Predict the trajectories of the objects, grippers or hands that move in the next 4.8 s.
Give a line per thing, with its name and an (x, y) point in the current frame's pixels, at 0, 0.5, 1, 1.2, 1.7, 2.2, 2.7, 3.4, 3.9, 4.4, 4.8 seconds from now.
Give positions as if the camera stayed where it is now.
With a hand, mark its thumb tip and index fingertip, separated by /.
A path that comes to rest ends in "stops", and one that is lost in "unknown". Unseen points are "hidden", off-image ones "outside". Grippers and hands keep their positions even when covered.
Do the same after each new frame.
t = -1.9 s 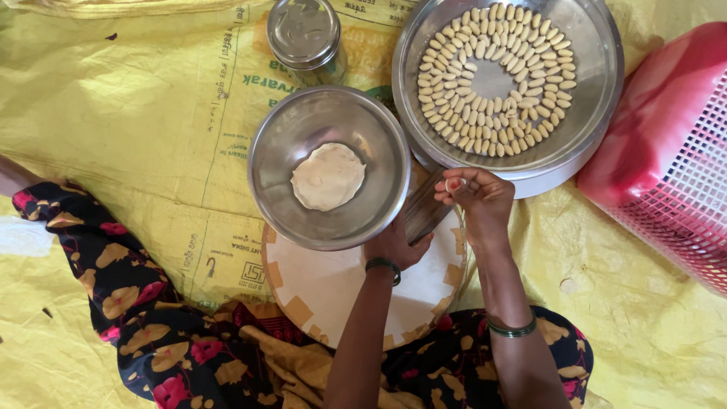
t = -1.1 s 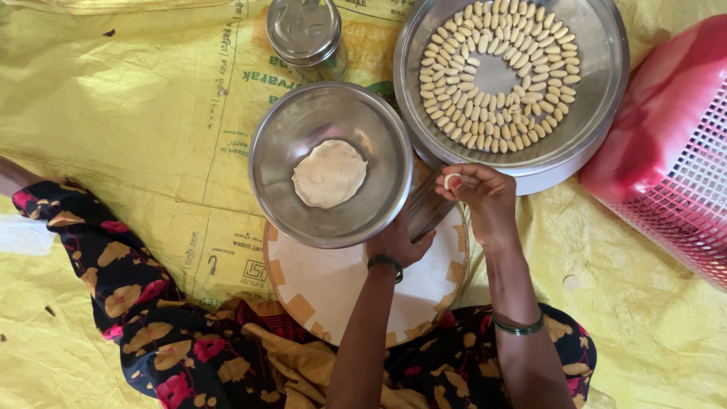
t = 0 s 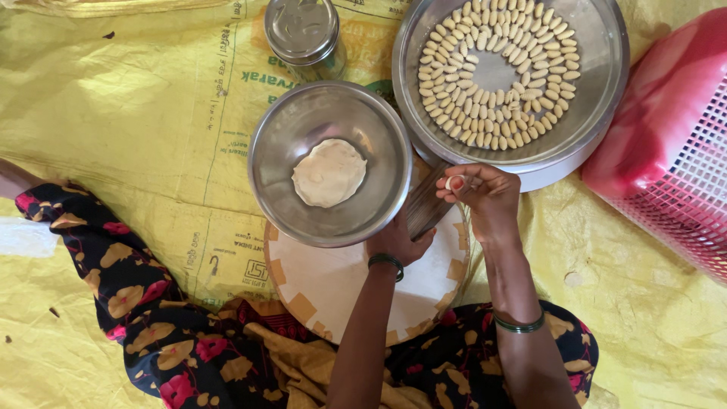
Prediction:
small dough piece: (453, 183) (454, 173) (454, 172) (458, 176) (461, 166) (458, 165) (459, 169) (452, 169) (454, 171) (461, 171) (440, 172)
right hand: (449, 179)/(448, 170) (462, 174)/(457, 160) (460, 175)/(454, 160) (458, 174)/(456, 163) (453, 174)/(456, 154) (461, 172)/(460, 155) (457, 170)/(455, 158) (451, 176)/(451, 156) (452, 175)/(451, 160) (457, 171)/(457, 164) (439, 174)/(437, 163)

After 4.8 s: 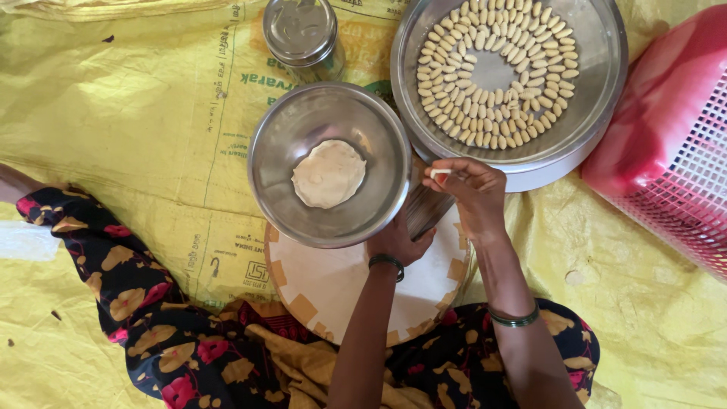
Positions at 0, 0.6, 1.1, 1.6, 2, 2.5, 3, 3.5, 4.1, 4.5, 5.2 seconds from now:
small dough piece: (440, 173) (433, 178) (427, 173) (398, 175) (387, 178) (386, 185) (411, 182) (430, 173) (465, 173) stops
right hand: (439, 175)/(437, 164) (431, 177)/(432, 168) (429, 174)/(431, 171) (402, 180)/(392, 168) (395, 184)/(392, 173) (398, 187)/(387, 178) (417, 175)/(411, 178) (429, 171)/(423, 160) (459, 176)/(458, 163) (460, 175)/(455, 174) (467, 171)/(460, 172)

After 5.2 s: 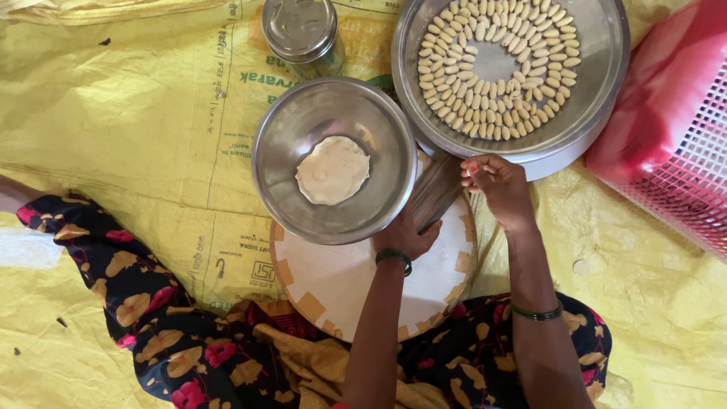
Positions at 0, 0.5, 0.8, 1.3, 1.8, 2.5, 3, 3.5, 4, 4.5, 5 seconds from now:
small dough piece: (469, 170) hidden hidden hidden (432, 193) (440, 184) (450, 176) (450, 174) (478, 142) (477, 88) (475, 44)
left hand: (439, 225)/(403, 184) (437, 224)/(400, 183) (437, 228)/(401, 186) (437, 228)/(401, 188) (438, 225)/(400, 189) (439, 226)/(402, 187) (437, 225)/(402, 186) (439, 226)/(403, 186) (438, 224)/(403, 190) (440, 227)/(409, 198) (440, 227)/(408, 199)
right hand: (471, 164)/(463, 166) (438, 192)/(437, 184) (427, 199)/(432, 195) (437, 193)/(444, 194) (433, 186)/(453, 197) (440, 178)/(463, 189) (452, 169)/(471, 180) (449, 179)/(457, 166) (481, 151)/(484, 140) (491, 52)/(489, 47) (488, 54)/(488, 43)

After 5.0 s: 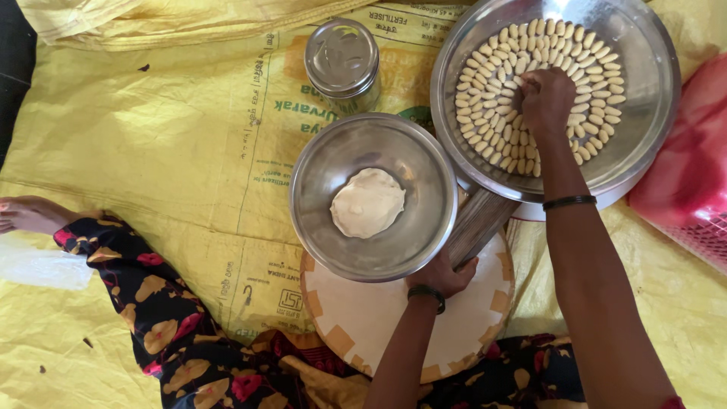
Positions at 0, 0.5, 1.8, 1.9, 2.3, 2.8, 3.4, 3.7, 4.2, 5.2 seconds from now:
small dough piece: (519, 81) (532, 68) stops
small dough piece: hidden hidden hidden hidden hidden hidden (397, 197) (399, 195) (476, 223) (510, 213)
left hand: (475, 262)/(440, 230) (475, 262)/(439, 230) (478, 266)/(443, 226) (479, 266)/(442, 225) (476, 268)/(454, 246) (477, 265)/(455, 253) (478, 265)/(456, 255) (478, 266)/(459, 247) (479, 263)/(448, 228) (476, 258)/(437, 222)
right hand: (526, 86)/(526, 76) (541, 82)/(535, 77) (388, 199)/(385, 188) (386, 195)/(390, 197) (388, 196)/(388, 190) (396, 204)/(401, 195) (399, 198)/(402, 190) (412, 187)/(393, 179) (479, 218)/(480, 206) (516, 209)/(507, 199)

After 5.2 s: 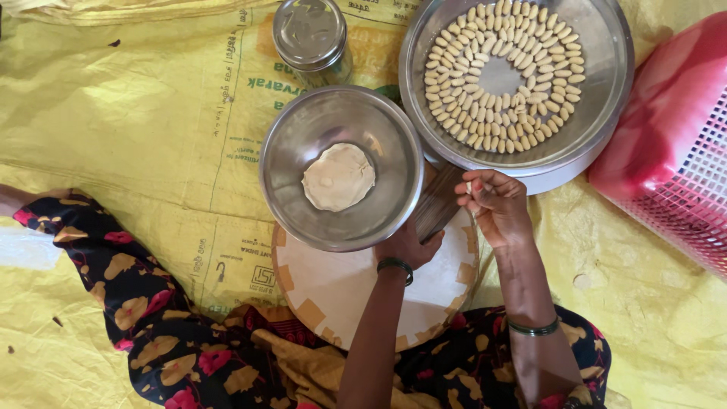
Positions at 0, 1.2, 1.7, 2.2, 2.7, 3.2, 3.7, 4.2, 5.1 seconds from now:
small dough piece: (469, 187) (482, 175) hidden hidden hidden hidden (478, 192) (465, 194) (456, 190)
steel bowl with dough: (342, 168) (318, 197) (313, 203) stops
ridged wooden board: (438, 201) (445, 201) (424, 208) (423, 208) (422, 206) (422, 208) (425, 208) (421, 210) (418, 208)
left hand: (442, 235)/(406, 201) (445, 234)/(415, 196) (422, 245)/(388, 207) stops
right hand: (474, 183)/(466, 174) (477, 180)/(478, 164) (495, 198)/(493, 200) (488, 193)/(489, 193) (496, 187)/(500, 182) (506, 183)/(503, 190) (479, 194)/(476, 180) (473, 187)/(457, 192) (460, 187)/(452, 191)

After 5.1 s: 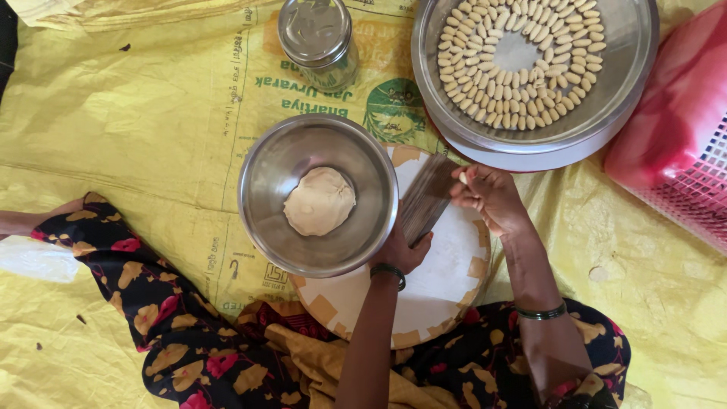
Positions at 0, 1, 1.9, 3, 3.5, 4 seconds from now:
small dough piece: (463, 178) hidden hidden (429, 196) (435, 190) (439, 186)
right hand: (468, 175)/(459, 180) (448, 182)/(448, 180) (418, 200)/(428, 196) (426, 191)/(449, 191) (431, 183)/(456, 185) (436, 180)/(458, 182)

